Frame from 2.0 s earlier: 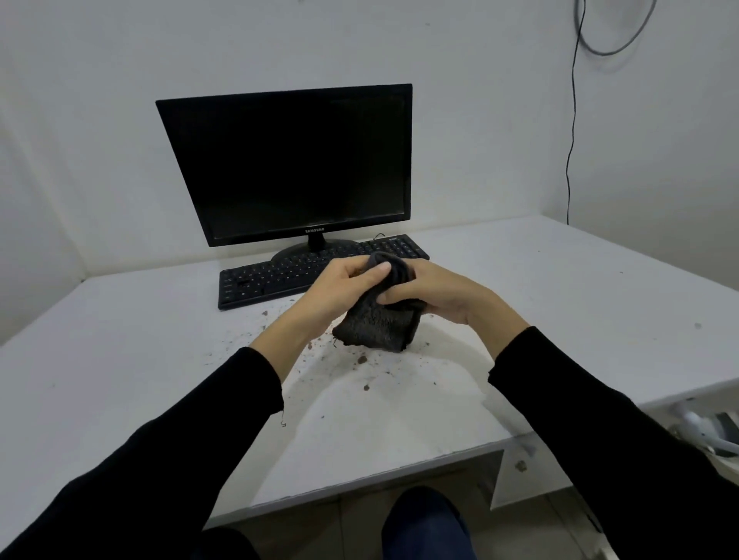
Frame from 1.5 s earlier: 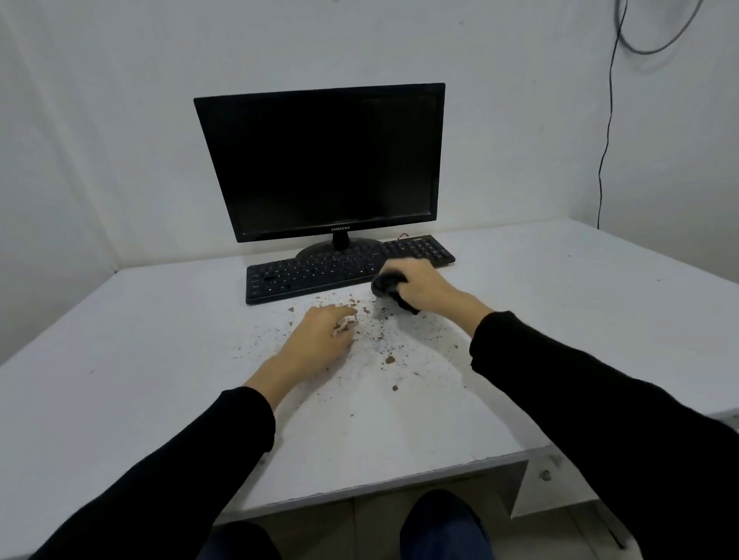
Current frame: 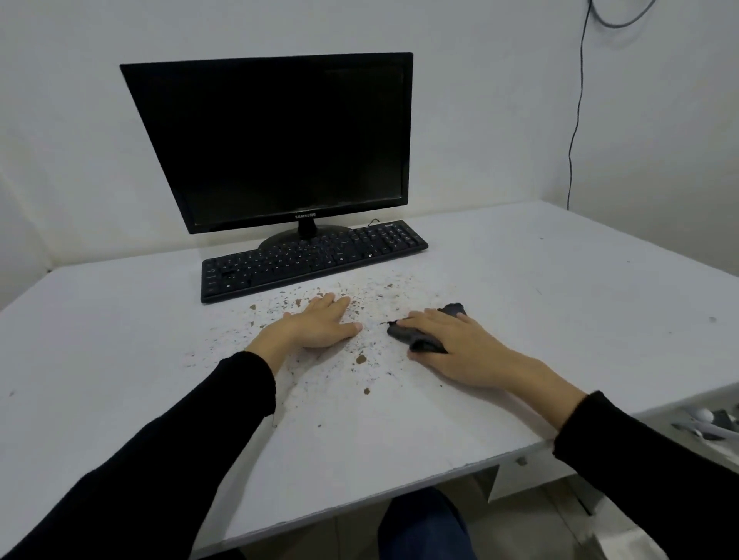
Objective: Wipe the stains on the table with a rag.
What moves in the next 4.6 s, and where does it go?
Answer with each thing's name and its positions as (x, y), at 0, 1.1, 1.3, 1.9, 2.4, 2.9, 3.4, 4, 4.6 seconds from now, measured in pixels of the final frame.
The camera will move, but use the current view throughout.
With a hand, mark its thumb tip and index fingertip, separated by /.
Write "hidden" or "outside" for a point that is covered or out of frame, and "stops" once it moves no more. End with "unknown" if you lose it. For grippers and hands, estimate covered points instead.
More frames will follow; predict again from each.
dark grey rag: (425, 330) (397, 347) (377, 338) (345, 285) (344, 369) (311, 302) (306, 297) (285, 293) (276, 334)
left hand: (361, 324)/(346, 295) (349, 333)/(342, 303) (333, 336)/(328, 304) (330, 335)/(315, 302) (306, 342)/(300, 309) (290, 344)/(258, 300) (286, 345)/(258, 295) (268, 348)/(243, 299) (255, 362)/(241, 319)
right hand: (410, 349)/(396, 324) (378, 368)/(367, 338) (362, 358)/(349, 332) (323, 297)/(325, 289) (325, 394)/(315, 363) (288, 317)/(295, 304) (282, 312)/(288, 295) (266, 307)/(268, 293) (261, 349)/(258, 332)

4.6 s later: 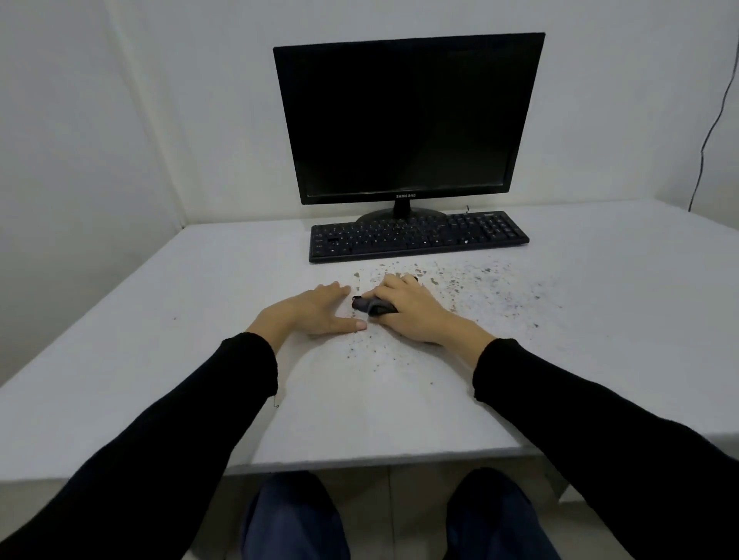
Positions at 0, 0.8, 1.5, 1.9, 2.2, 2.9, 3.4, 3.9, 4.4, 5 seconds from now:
dark grey rag: (381, 301) (396, 293) (330, 349) (315, 279) (302, 307) (329, 280) (325, 281) (336, 265) (348, 270) (365, 271)
left hand: (365, 323)/(349, 285) (351, 332)/(350, 301) (300, 314)/(312, 307) (273, 308)/(287, 293) (266, 295)/(278, 284) (283, 300)/(296, 288) (287, 291)/(300, 283) (305, 269)/(317, 260) (310, 267)/(317, 247) (311, 268)/(322, 264)
right hand: (368, 313)/(364, 298) (382, 302)/(380, 290) (324, 359)/(311, 339) (303, 286)/(306, 278) (289, 317)/(289, 303) (319, 290)/(316, 281) (311, 289)/(312, 279) (322, 273)/(325, 264) (338, 280)/(333, 268) (353, 279)/(354, 268)

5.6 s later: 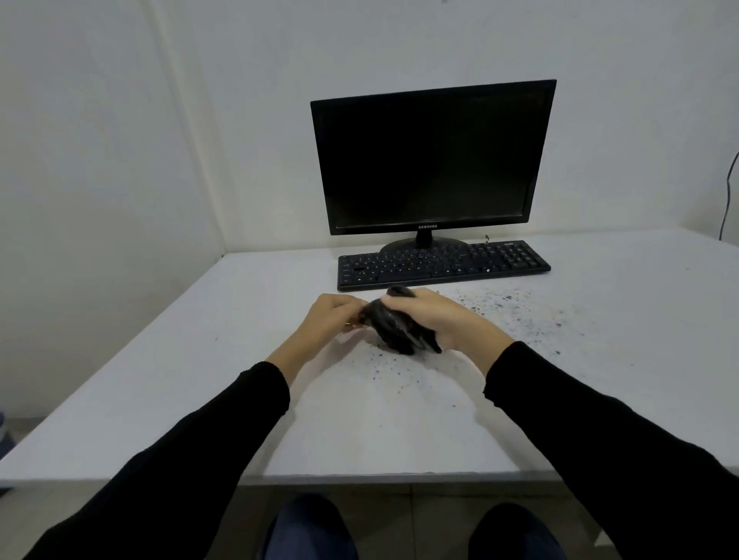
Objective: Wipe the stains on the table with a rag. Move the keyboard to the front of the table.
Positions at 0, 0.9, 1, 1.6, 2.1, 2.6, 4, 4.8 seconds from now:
dark grey rag: (400, 323) (306, 292) (301, 287) (289, 273) stops
black keyboard: (442, 264) (442, 264) (442, 264) (442, 264) (442, 264) (442, 264) (439, 275) (443, 319)
left hand: (369, 305)/(369, 320) (277, 277)/(276, 287) (270, 273)/(270, 280) (271, 273)/(283, 268) (291, 272)/(294, 271) (358, 267)/(359, 261) (408, 276)/(375, 264) (403, 321)/(365, 309)
right hand: (379, 298)/(381, 313) (327, 274)/(335, 263) (323, 270)/(329, 255) (312, 275)/(305, 269) (311, 282)/(307, 281) (382, 264)/(371, 264) (496, 270)/(522, 257) (523, 312)/(554, 295)

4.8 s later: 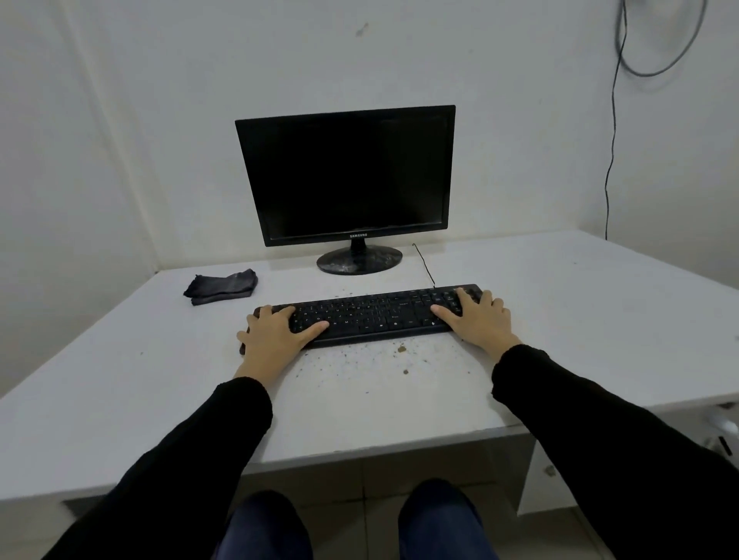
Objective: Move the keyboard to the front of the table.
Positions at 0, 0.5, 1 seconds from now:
left hand: (326, 322)/(295, 314) (313, 327)/(294, 314) (362, 325)/(356, 304)
right hand: (434, 307)/(463, 290) (443, 311)/(473, 297) (397, 318)/(413, 298)

